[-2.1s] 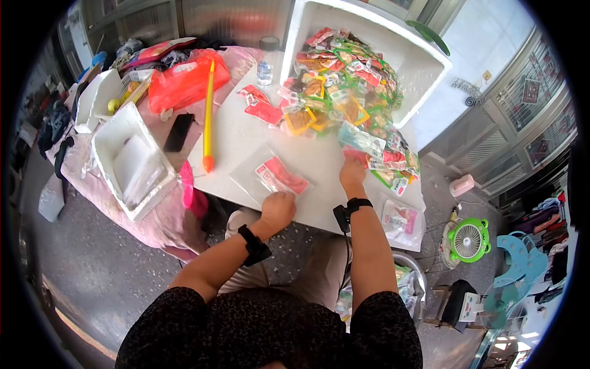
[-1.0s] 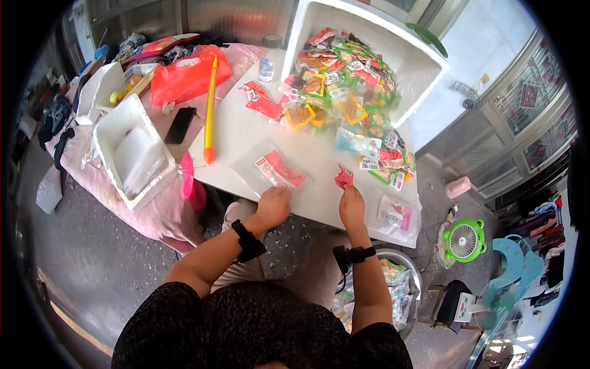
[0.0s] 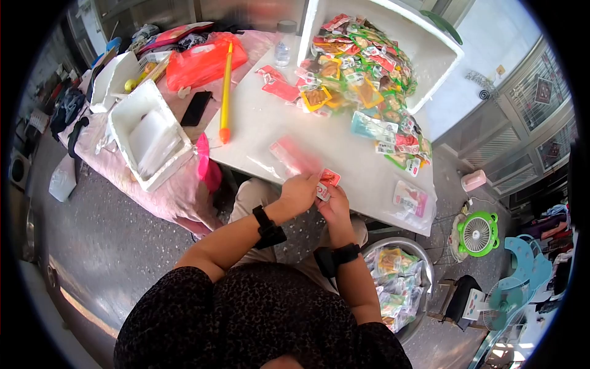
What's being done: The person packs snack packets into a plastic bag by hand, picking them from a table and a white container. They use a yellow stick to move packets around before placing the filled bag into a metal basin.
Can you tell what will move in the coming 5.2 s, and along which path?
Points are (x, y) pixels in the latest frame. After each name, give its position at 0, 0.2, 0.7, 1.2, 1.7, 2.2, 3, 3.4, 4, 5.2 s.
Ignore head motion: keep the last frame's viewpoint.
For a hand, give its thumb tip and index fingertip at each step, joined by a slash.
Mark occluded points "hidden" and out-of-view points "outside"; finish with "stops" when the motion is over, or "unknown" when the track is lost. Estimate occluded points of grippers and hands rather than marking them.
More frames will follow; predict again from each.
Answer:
red and white snack packet: (313, 173) (301, 167) (291, 155) (294, 154) (294, 154) (294, 154) hidden hidden hidden hidden
red and white snack packet: (281, 89) (281, 89) (281, 89) (281, 89) (283, 92) (276, 93) (345, 196) (327, 200) (298, 169) hidden
left hand: (314, 187)/(314, 182) (310, 192)/(309, 186) (301, 188)/(304, 184) (281, 116)/(282, 109) (282, 98)/(288, 89) (269, 82)/(268, 86) (309, 191)/(309, 178) (302, 187)/(300, 187) (302, 197)/(303, 192) (273, 177)/(278, 170)
right hand: (328, 182)/(323, 178) (318, 184)/(315, 185) (305, 183)/(301, 177) (334, 179)/(337, 172) (333, 178)/(337, 171) (334, 178)/(338, 171) (359, 210)/(356, 200) (344, 208)/(341, 200) (312, 191)/(311, 189) (322, 187)/(336, 173)

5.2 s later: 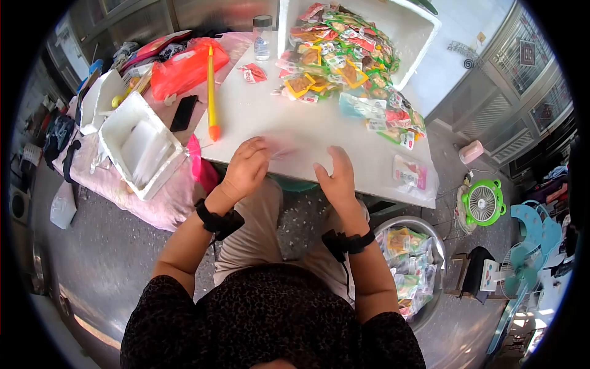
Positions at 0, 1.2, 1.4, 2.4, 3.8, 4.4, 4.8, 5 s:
clear plastic bag with red snacks: (284, 153) (410, 260) (423, 257) hidden hidden hidden hidden hidden
yellow snack packet: (298, 85) (298, 85) (298, 85) (298, 85) (298, 85) (298, 85) (297, 85) (307, 100)
left hand: (265, 161)/(269, 153) (255, 199)/(257, 190) (253, 199)/(256, 190) (153, 153)/(145, 141) (274, 159)/(267, 162) (277, 148)/(273, 150) stops
right hand: (316, 166)/(329, 150) (426, 256)/(426, 256) (426, 253)/(426, 255) (345, 217)/(348, 209) (296, 164)/(297, 163) (308, 106)/(310, 109) (311, 84)/(315, 79) (322, 102)/(324, 96)

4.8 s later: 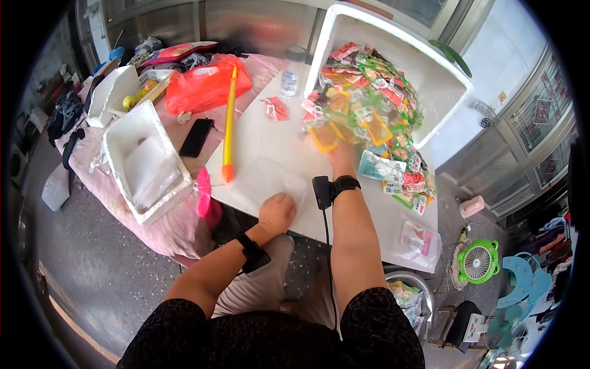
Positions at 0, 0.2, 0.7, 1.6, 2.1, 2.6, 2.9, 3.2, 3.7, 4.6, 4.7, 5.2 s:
clear plastic bag: (270, 185) (270, 186) (278, 191) (287, 197) (287, 198) (293, 203) (302, 200) (294, 204) (293, 203) (301, 194) (299, 194) (293, 200)
yellow snack packet: (323, 135) (329, 154) (346, 227) (345, 205) (361, 205) (344, 243) (338, 239) (353, 237) (353, 238) (348, 234) (347, 233) (350, 237)
yellow snack packet: (342, 133) (347, 145) (359, 203) (368, 219) stops
left hand: (293, 207)/(290, 206) (294, 207)/(290, 208) (295, 214)/(294, 213) (327, 227)/(328, 218) (322, 228)/(323, 217) (329, 235)/(337, 221) (324, 223)/(334, 213) (314, 223)/(330, 206) (316, 215)/(320, 210) (320, 224)/(317, 223) (319, 224)/(316, 222) (320, 227)/(321, 219)
right hand: (337, 137)/(341, 132) (345, 158)/(348, 151) (366, 220)/(369, 213) (352, 224)/(355, 214) (351, 227)/(358, 215) (352, 227)/(353, 220) (359, 243)/(349, 231) (360, 243)/(366, 230) (365, 245)/(368, 232) (361, 235)/(358, 228) (354, 234)/(354, 226) (359, 242)/(361, 232)

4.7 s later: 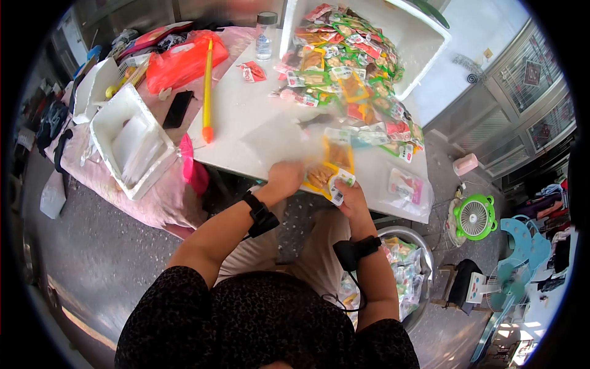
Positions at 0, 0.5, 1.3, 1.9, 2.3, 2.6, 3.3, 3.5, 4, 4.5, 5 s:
yellow snack packet: (329, 180) (332, 182) (303, 172) (283, 148) (283, 148) (283, 148) (280, 152) (280, 151) (275, 151) (276, 151) (280, 149)
yellow snack packet: (338, 149) (338, 149) (338, 149) (336, 155) (329, 178) (328, 180) (326, 194) (323, 200) (301, 180) (302, 179) (270, 158)
left hand: (300, 173)/(297, 171) (301, 176)/(302, 167) (301, 182)/(305, 176) (294, 177)/(296, 174) (294, 177)/(296, 172) (294, 177)/(297, 171) (298, 176)/(297, 175) (298, 173)/(296, 173) (302, 181)/(303, 181) (304, 181)/(306, 178) (293, 185)/(294, 182)
right hand: (336, 181)/(337, 173) (341, 187)/(343, 177) (319, 182)/(317, 180) (335, 151)/(345, 144) (340, 174)/(346, 173) (337, 201)/(338, 182) (342, 181)/(341, 180) (332, 181)/(333, 180) (312, 170)/(308, 170) (324, 186)/(320, 182) (298, 175)/(297, 170)

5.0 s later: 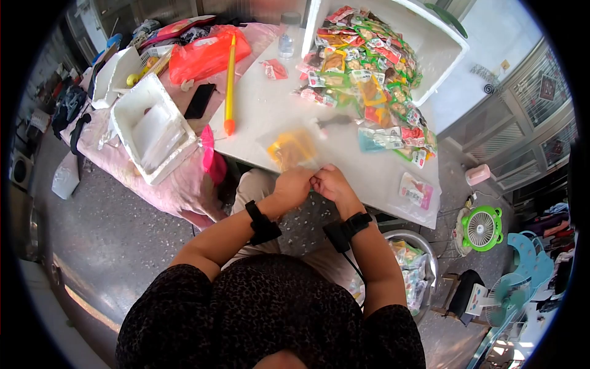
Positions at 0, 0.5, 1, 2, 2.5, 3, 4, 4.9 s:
yellow snack packet: (299, 146) (302, 144) (305, 143) (307, 137) (308, 138) hidden hidden hidden
yellow snack packet: (289, 154) (286, 150) (285, 145) (286, 138) (285, 139) (283, 144) stops
yellow snack packet: (376, 114) (376, 114) (376, 114) (379, 115) (377, 120) (346, 164) (340, 188) (311, 155)
left hand: (309, 181)/(310, 178) (307, 183)/(308, 178) (312, 190)/(311, 167) (304, 187)/(313, 165) (304, 186)/(312, 165) (325, 190)/(325, 169) (310, 178)/(309, 176) (309, 189)/(312, 185)
right hand: (314, 172)/(313, 167) (316, 171)/(315, 166) (361, 160)/(360, 158) (381, 124)/(387, 119) (383, 126)/(382, 124) (360, 170)/(363, 162) (355, 200)/(353, 194) (320, 171)/(318, 173)

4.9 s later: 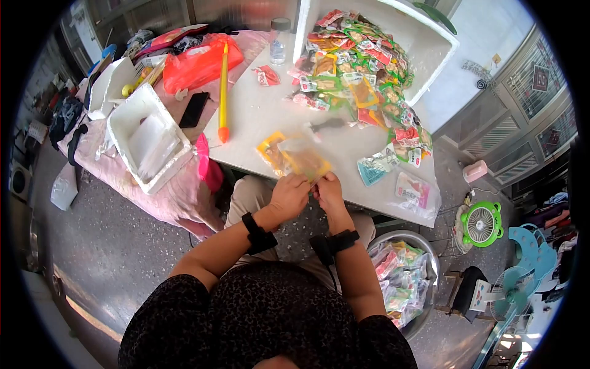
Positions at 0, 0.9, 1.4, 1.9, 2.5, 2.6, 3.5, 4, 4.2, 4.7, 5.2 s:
clear plastic bag: (294, 156) (305, 156) (323, 208) (409, 247) (398, 283) (408, 279) (406, 259) stops
left hand: (304, 193)/(307, 189) (287, 162)/(296, 155) (308, 194)/(316, 191) (271, 206)/(276, 198) (259, 206)/(262, 200) (259, 206)/(262, 200) (256, 209)/(259, 202) (257, 210)/(260, 203) (259, 210)/(260, 203) (223, 128)/(216, 117) (229, 119)/(230, 114)
right hand: (314, 175)/(313, 177) (336, 170)/(338, 163) (338, 218)/(339, 207) (418, 260)/(418, 259) (408, 288)/(408, 290) (420, 283)/(420, 284) (347, 228)/(353, 221) (340, 227)/(346, 222) stops

